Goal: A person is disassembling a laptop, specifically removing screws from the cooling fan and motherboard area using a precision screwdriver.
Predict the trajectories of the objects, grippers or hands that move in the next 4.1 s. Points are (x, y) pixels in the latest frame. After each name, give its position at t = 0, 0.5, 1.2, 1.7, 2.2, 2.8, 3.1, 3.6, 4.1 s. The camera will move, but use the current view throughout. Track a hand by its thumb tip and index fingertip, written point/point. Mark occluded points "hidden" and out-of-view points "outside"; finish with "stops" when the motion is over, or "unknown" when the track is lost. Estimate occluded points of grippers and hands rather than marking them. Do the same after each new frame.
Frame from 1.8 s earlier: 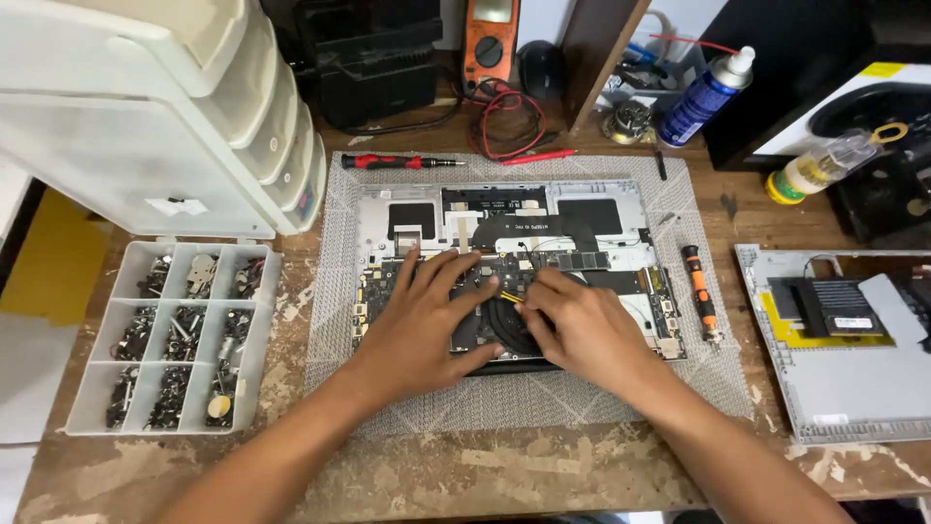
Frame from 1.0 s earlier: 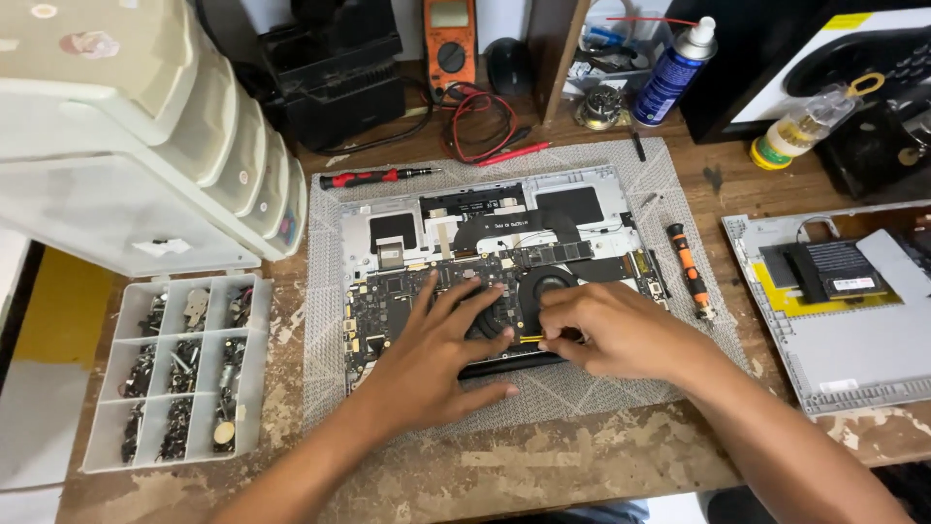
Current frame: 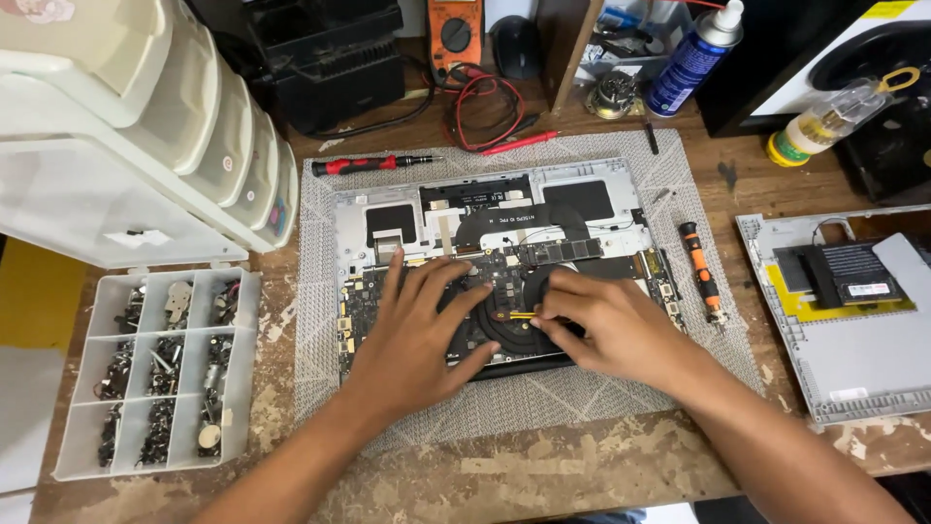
yellow-handled small brush: (532, 316) (515, 290) (493, 290) (501, 325) (512, 307) (504, 289) stops
left hand: (499, 351)/(490, 288) (498, 349)/(492, 272) (480, 338)/(462, 281) (489, 370)/(474, 330) (489, 356)/(483, 294) (484, 346)/(471, 263) (484, 347)/(480, 275) stops
right hand: (548, 323)/(547, 331) (532, 300)/(528, 306) (507, 300)/(509, 305) (524, 336)/(504, 340) (530, 321)/(523, 324) (519, 300)/(522, 306) (518, 297)/(513, 301) (526, 304)/(523, 310) (526, 305)/(523, 311)

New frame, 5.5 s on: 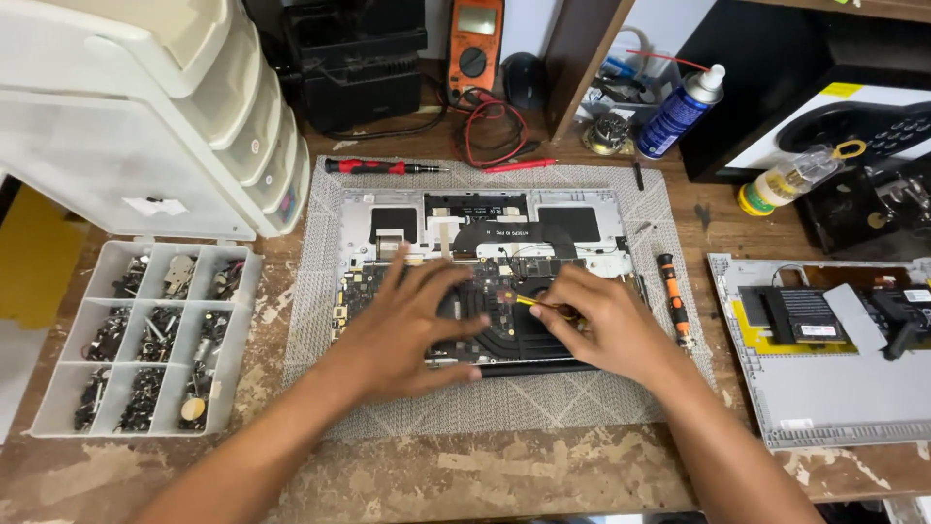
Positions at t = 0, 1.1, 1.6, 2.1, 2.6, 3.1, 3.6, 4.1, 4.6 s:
yellow-handled small brush: (550, 307) (540, 312) (541, 320) (607, 295) (701, 283) (703, 303) (692, 304) stops
orange and black precision screwdriver: (675, 298) (675, 298) (675, 298) (675, 298) (675, 298) (675, 298) (672, 301) (614, 260) (593, 250)
left hand: (483, 379)/(482, 334) (469, 337)/(475, 294) (470, 336)/(475, 293) (472, 341)/(485, 308) (475, 345)/(484, 331) (477, 341)/(485, 330) (475, 339)/(480, 330) (552, 317)/(555, 309) (546, 314)/(559, 285)
right hand: (543, 314)/(544, 319) (545, 317)/(537, 323) (548, 327)/(540, 334) (569, 291)/(573, 291) (666, 249)/(677, 245) (680, 267)/(685, 251) (656, 293)/(663, 285) (601, 245)/(606, 228) (599, 249)/(633, 205)

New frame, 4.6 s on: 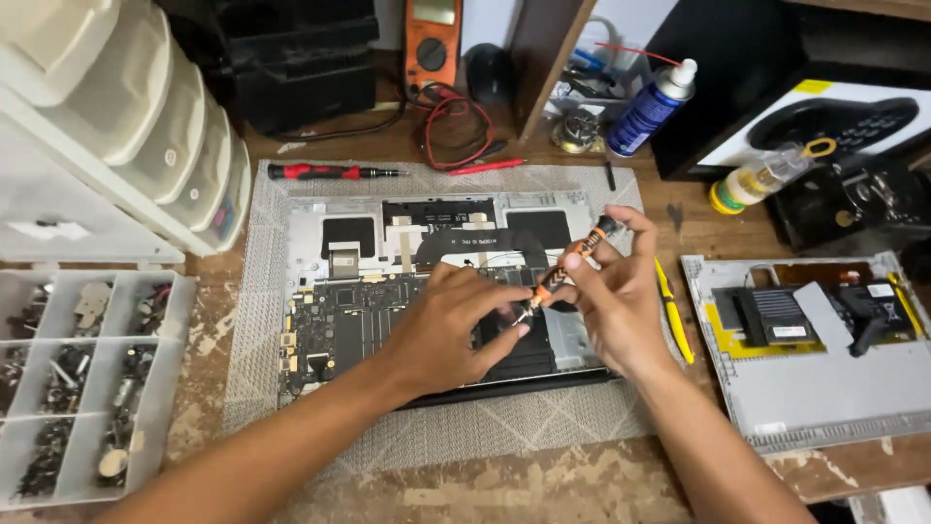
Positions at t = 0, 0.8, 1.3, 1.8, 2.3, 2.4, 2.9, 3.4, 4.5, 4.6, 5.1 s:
orange and black precision screwdriver: (567, 263) (561, 276) (569, 280) (570, 284) (592, 266) (595, 264) (595, 271) (591, 275) (607, 259) (605, 259) (639, 275)
left hand: (518, 333)/(531, 301) (521, 322)/(516, 303) (509, 311)/(520, 304) (515, 312)/(514, 315) (507, 297)/(510, 295) (508, 300)/(512, 294) (516, 309)/(511, 290) (516, 313)/(512, 290) (457, 274)/(475, 264) (459, 281)/(476, 263) (531, 400)/(545, 340)
right hand: (573, 259)/(610, 211) (559, 286)/(610, 223) (554, 290)/(611, 230) (552, 285)/(594, 239) (586, 258)/(626, 223) (589, 258)/(629, 225) (588, 265)/(639, 227) (571, 271)/(631, 249) (595, 256)/(651, 224) (594, 253)/(650, 223) (603, 298)/(692, 251)

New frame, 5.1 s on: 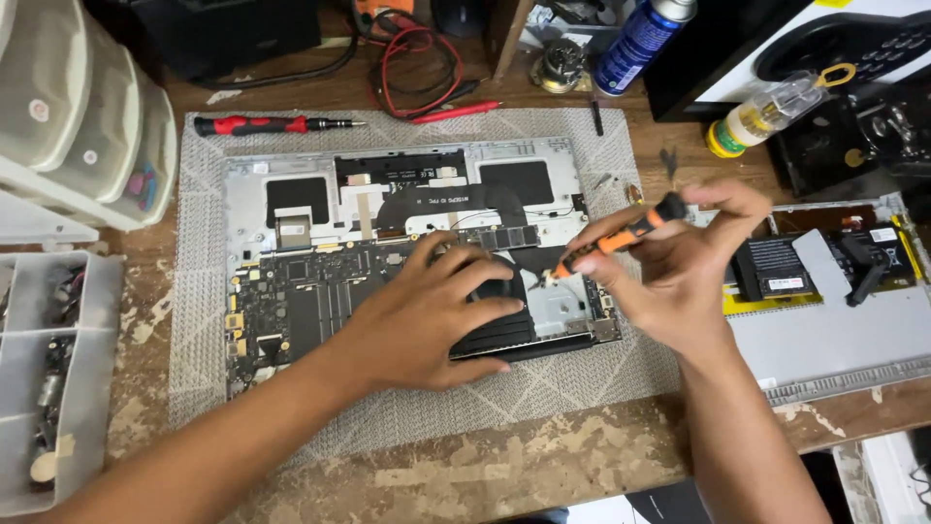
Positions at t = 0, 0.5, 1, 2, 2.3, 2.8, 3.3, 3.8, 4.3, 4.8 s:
orange and black precision screwdriver: (617, 240) (580, 277) (569, 289) (563, 296) (564, 289) (566, 293) (567, 279) (662, 219) (659, 209) (637, 232)
left hand: (506, 376)/(520, 310) (511, 368)/(510, 327) (512, 366)/(511, 325) (509, 364)/(509, 326) (511, 365)/(511, 325) (512, 362)/(512, 324) (511, 359)/(518, 313) (511, 385)/(535, 303) (524, 373)/(520, 309) (528, 323)/(515, 297)
right hand: (580, 264)/(681, 207) (552, 291)/(621, 258) (551, 317)/(605, 286) (545, 316)/(603, 302) (555, 309)/(598, 291) (546, 310)/(599, 289) (529, 305)/(601, 271) (620, 236)/(729, 188) (618, 228)/(712, 171) (595, 259)/(686, 195)

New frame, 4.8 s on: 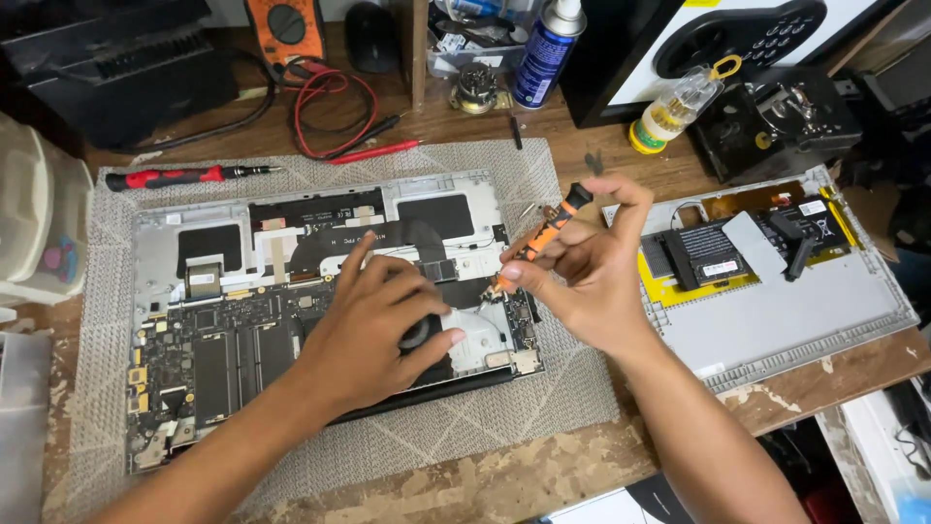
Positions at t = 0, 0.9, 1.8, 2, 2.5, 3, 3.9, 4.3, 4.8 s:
orange and black precision screwdriver: (540, 242) (552, 226) (549, 252) (548, 253) (535, 275) (549, 278) (544, 276) (544, 264) (543, 268)
left hand: (459, 341)/(445, 317) (461, 327)/(457, 329) (459, 330)/(454, 330) (458, 328)/(453, 329) (456, 328)/(450, 329) (447, 323)/(452, 320) (461, 347)/(463, 330) (489, 399)/(495, 327) (495, 397)/(497, 325)
right hand: (507, 272)/(577, 201) (522, 254)/(581, 201) (525, 282)/(575, 225) (524, 285)/(571, 229) (520, 301)/(546, 254) (533, 306)/(569, 255) (532, 297)/(561, 247) (539, 294)/(562, 238) (529, 304)/(558, 224)

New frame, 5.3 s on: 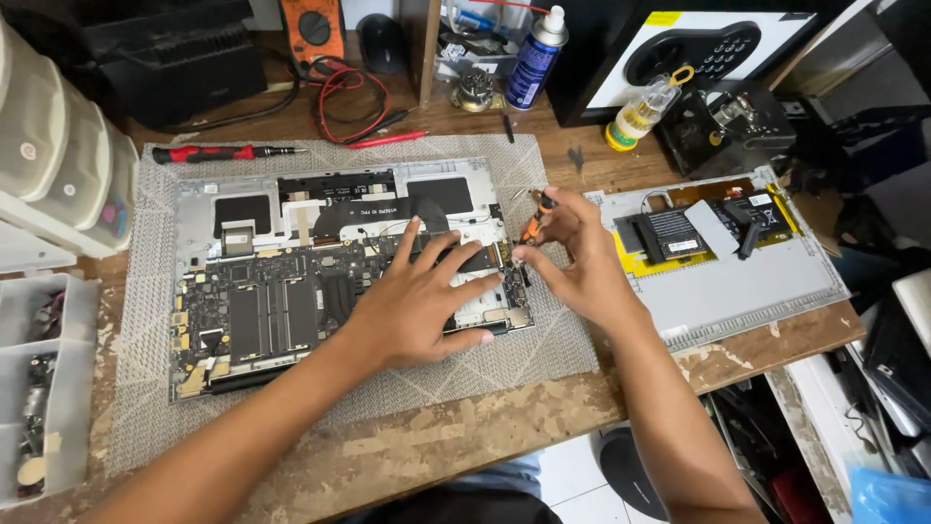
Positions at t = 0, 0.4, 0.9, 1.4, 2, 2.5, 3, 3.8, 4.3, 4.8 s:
orange and black precision screwdriver: (532, 229) (577, 202) (510, 186) (468, 206) (476, 218) (471, 248) (462, 260) (467, 271) (463, 266) (460, 274)
left hand: (493, 339)/(493, 287) (485, 327)/(488, 280) (417, 280)/(438, 267) (421, 291)/(425, 283) (425, 290)/(422, 285) (431, 319)/(431, 296) stops
right hand: (525, 251)/(550, 191) (559, 226)/(623, 152) (497, 218)/(552, 116) (455, 236)/(501, 145) (459, 254)/(514, 165) (456, 273)/(487, 199) (457, 281)/(471, 221) (468, 295)/(475, 252) (454, 294)/(476, 247) (460, 297)/(465, 260)

